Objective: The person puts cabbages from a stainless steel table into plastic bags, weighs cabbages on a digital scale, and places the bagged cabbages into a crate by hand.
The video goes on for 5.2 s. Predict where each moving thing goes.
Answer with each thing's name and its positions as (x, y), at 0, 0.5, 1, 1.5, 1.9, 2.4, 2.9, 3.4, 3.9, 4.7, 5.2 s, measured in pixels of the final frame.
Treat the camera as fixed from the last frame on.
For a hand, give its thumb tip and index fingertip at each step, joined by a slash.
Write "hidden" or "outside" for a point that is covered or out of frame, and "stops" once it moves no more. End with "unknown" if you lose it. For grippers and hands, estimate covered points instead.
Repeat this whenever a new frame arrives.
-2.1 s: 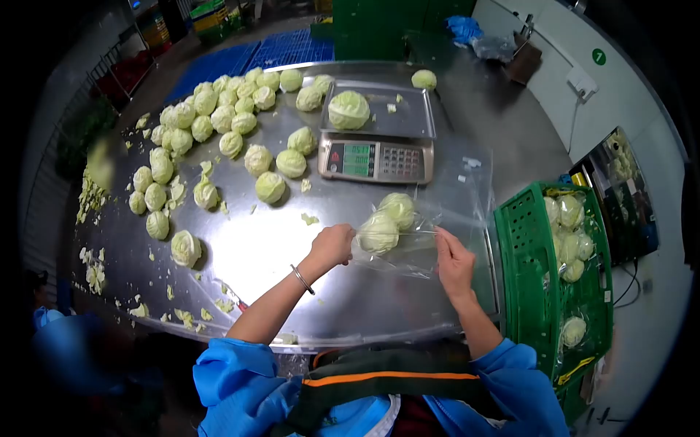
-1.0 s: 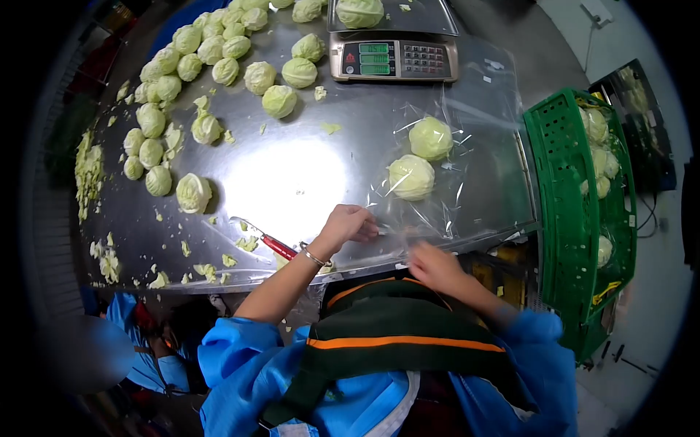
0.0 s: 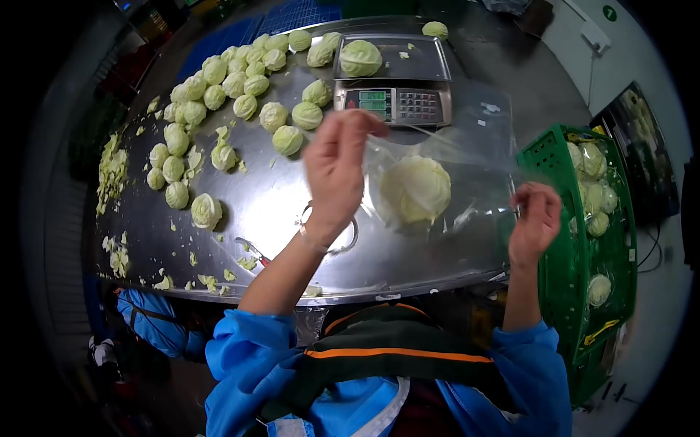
clear bag with two cabbages: (416, 189) (440, 210) (414, 196) (389, 209) (368, 244) (362, 240) (377, 230) (625, 207) (606, 248) stops
clear plastic bag: hidden hidden hidden hidden hidden hidden hidden hidden (459, 176) (356, 193) (325, 209)
left hand: (358, 118)/(377, 125) (302, 146)/(335, 146) (345, 141)/(359, 146) (321, 165)/(336, 169) (310, 224)/(320, 238) (317, 223)/(308, 206) (342, 186)/(344, 208) (509, 201)/(520, 186) (459, 168)/(458, 164) (363, 225)/(367, 216) (355, 258)/(354, 249)
right hand: (534, 188)/(529, 184) (555, 257)/(555, 250) (523, 202)/(523, 196) (471, 208)/(467, 207) (411, 245)/(411, 248) (407, 229)/(401, 215) (425, 208)/(407, 213) (632, 206)/(622, 190) (610, 259)/(602, 253) (447, 72)/(450, 58) (349, 59)/(371, 39)

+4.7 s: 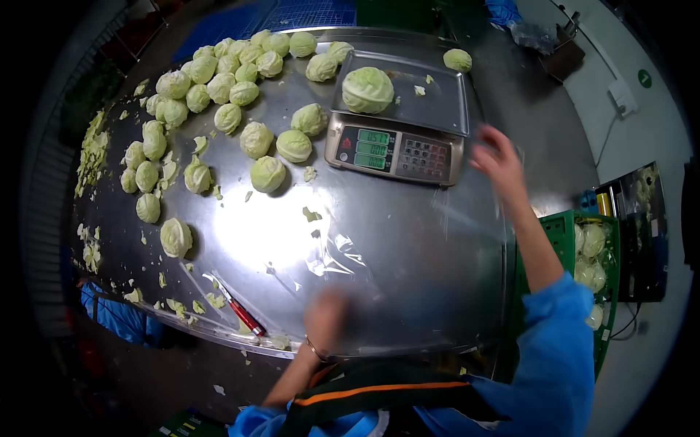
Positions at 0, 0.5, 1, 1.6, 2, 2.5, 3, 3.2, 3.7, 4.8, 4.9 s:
large green cabbage: (367, 91) (369, 83) (360, 309) (307, 291) (301, 299) (307, 295) (304, 304) (298, 304) (302, 304) (352, 362) (358, 353)
clear plastic bag: (337, 262) (302, 263) (312, 279) (312, 280) (306, 304) (325, 312) (316, 319) (310, 318) (310, 313) (358, 368) (364, 358)
left hand: (340, 304)/(346, 297) (328, 321)/(328, 310) (336, 317)/(324, 284) (277, 319)/(280, 290) (285, 332)/(288, 343) (295, 337)/(298, 339) (297, 341)/(298, 344) (296, 357)/(301, 354) (268, 312)/(270, 311) (272, 336)/(281, 332) (288, 323)/(295, 323)
right hand: (477, 152)/(484, 126) (354, 89)/(386, 65) (391, 337)/(397, 296) (342, 274)/(349, 267) (324, 328)/(329, 318) (370, 428)/(383, 427) (333, 401)/(341, 393) (483, 376)/(482, 369) (359, 296)/(361, 290) (452, 322)/(446, 316) (447, 321)/(444, 315)

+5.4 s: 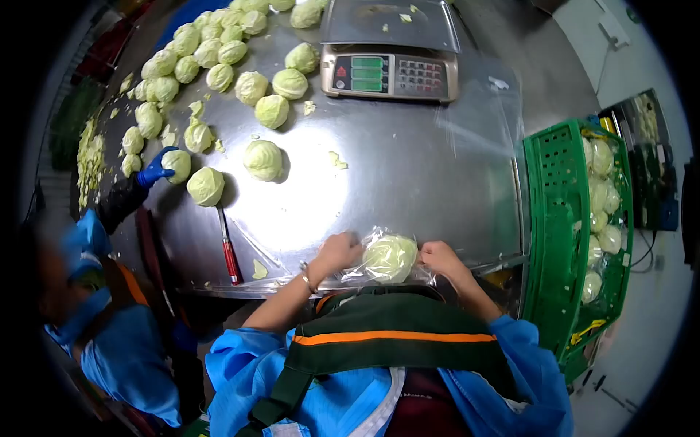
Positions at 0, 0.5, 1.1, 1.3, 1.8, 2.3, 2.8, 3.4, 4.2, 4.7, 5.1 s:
large green cabbage: (389, 258) (437, 250) (629, 265) (605, 279) (552, 300) hidden hidden hidden hidden hidden hidden
clear plastic bag: (387, 255) (443, 246) (632, 267) (608, 281) (554, 300) hidden hidden hidden hidden hidden hidden
bagged cabbage: hidden (591, 291) (569, 298) (566, 294) (582, 279) hidden hidden hidden hidden hidden hidden
pale round cabbage: (206, 186) (206, 186) (206, 186) (206, 186) (206, 186) (206, 186) (209, 186) (365, 171) (417, 233) (407, 225) (410, 225)
small oval cabbage: (303, 58) (303, 58) (303, 58) (303, 58) (303, 58) (303, 58) (303, 58) (303, 58) (303, 58) (290, 44) (310, 48)
left hand: (360, 247)/(353, 243) (406, 224)/(413, 220) (638, 252)/(628, 236) (613, 271)/(605, 265) (559, 293)/(551, 286) (428, 212)/(426, 195) (228, 192)/(192, 185) (278, 157)/(273, 128) (300, 83)/(287, 67) (296, 51)/(274, 40) (311, 57)/(286, 34)
right hand: (420, 254)/(423, 249) (482, 233)/(459, 217) (584, 302)/(591, 288) (584, 306)/(581, 303) (585, 288)/(594, 266) (601, 260)/(602, 248) (211, 175)/(233, 165) (404, 150)/(358, 145) (420, 229)/(421, 214) (412, 219)/(416, 205) (412, 222)/(417, 206)

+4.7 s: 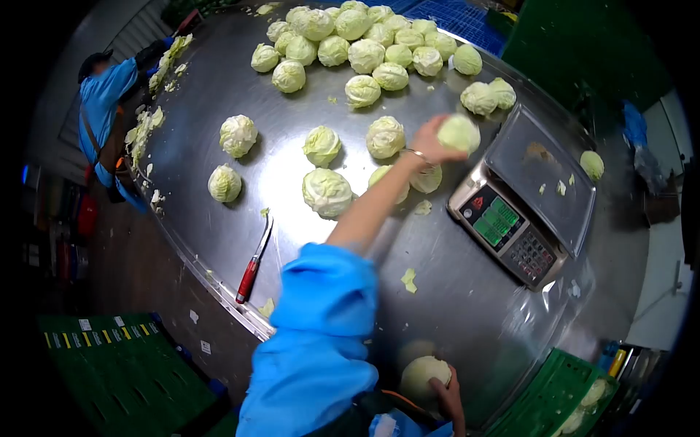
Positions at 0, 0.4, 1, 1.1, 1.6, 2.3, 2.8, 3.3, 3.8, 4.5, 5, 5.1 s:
pale round cabbage: (424, 380) (425, 380) (430, 381) (434, 380) (440, 386) outside (425, 436) (403, 379) (344, 332) (329, 344) (327, 340) (326, 346)
small oval cabbage: (458, 134) (491, 194) (543, 189) stops
small round cabbage: (425, 176) (425, 176) (425, 160) (426, 160) (523, 159) (517, 150) stops
clear plastic bag: hidden hidden hidden hidden hidden (552, 326) (450, 370) (401, 338) (348, 296) (345, 306) (349, 310) (351, 314)
left hand: (463, 156)/(447, 117) (493, 230)/(488, 164) (431, 157)/(423, 119) (421, 180)/(433, 144) (509, 155)/(547, 149) (549, 333)/(551, 327) (406, 376)/(430, 370) (388, 370)/(394, 359) (334, 350)/(347, 346) (320, 348)/(334, 329) (325, 342)/(334, 325) (327, 339)/(335, 327)
right hand: (432, 380)/(442, 363) (429, 378)/(441, 361) (421, 388)/(435, 367) (424, 386)/(437, 366) (431, 384)/(442, 366) outside/(485, 426) (447, 416)/(426, 401) (418, 363)/(454, 353) (385, 316)/(392, 308) (375, 321)/(374, 315) (370, 317)/(371, 318) (375, 326)/(374, 327)

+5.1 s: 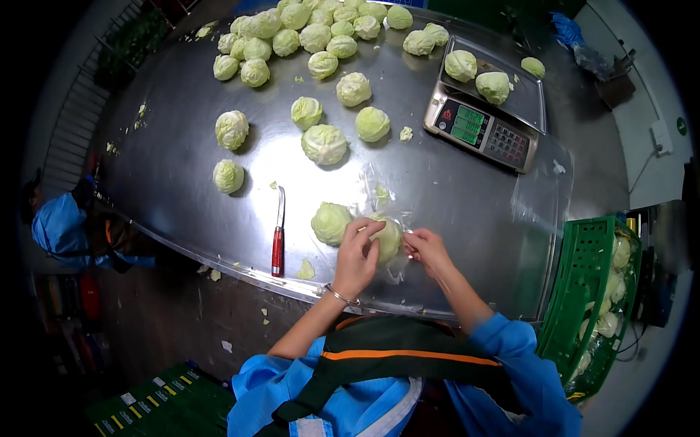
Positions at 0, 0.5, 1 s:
pale round cabbage: (381, 238) (436, 190) (455, 175)
clear plastic bag: (385, 222) (453, 205) (481, 190)
left hand: (376, 242)/(380, 224) (396, 201)/(412, 172) (445, 198)/(455, 175)
right hand: (407, 233)/(407, 237) (511, 215)/(510, 219) (478, 86)/(498, 67)

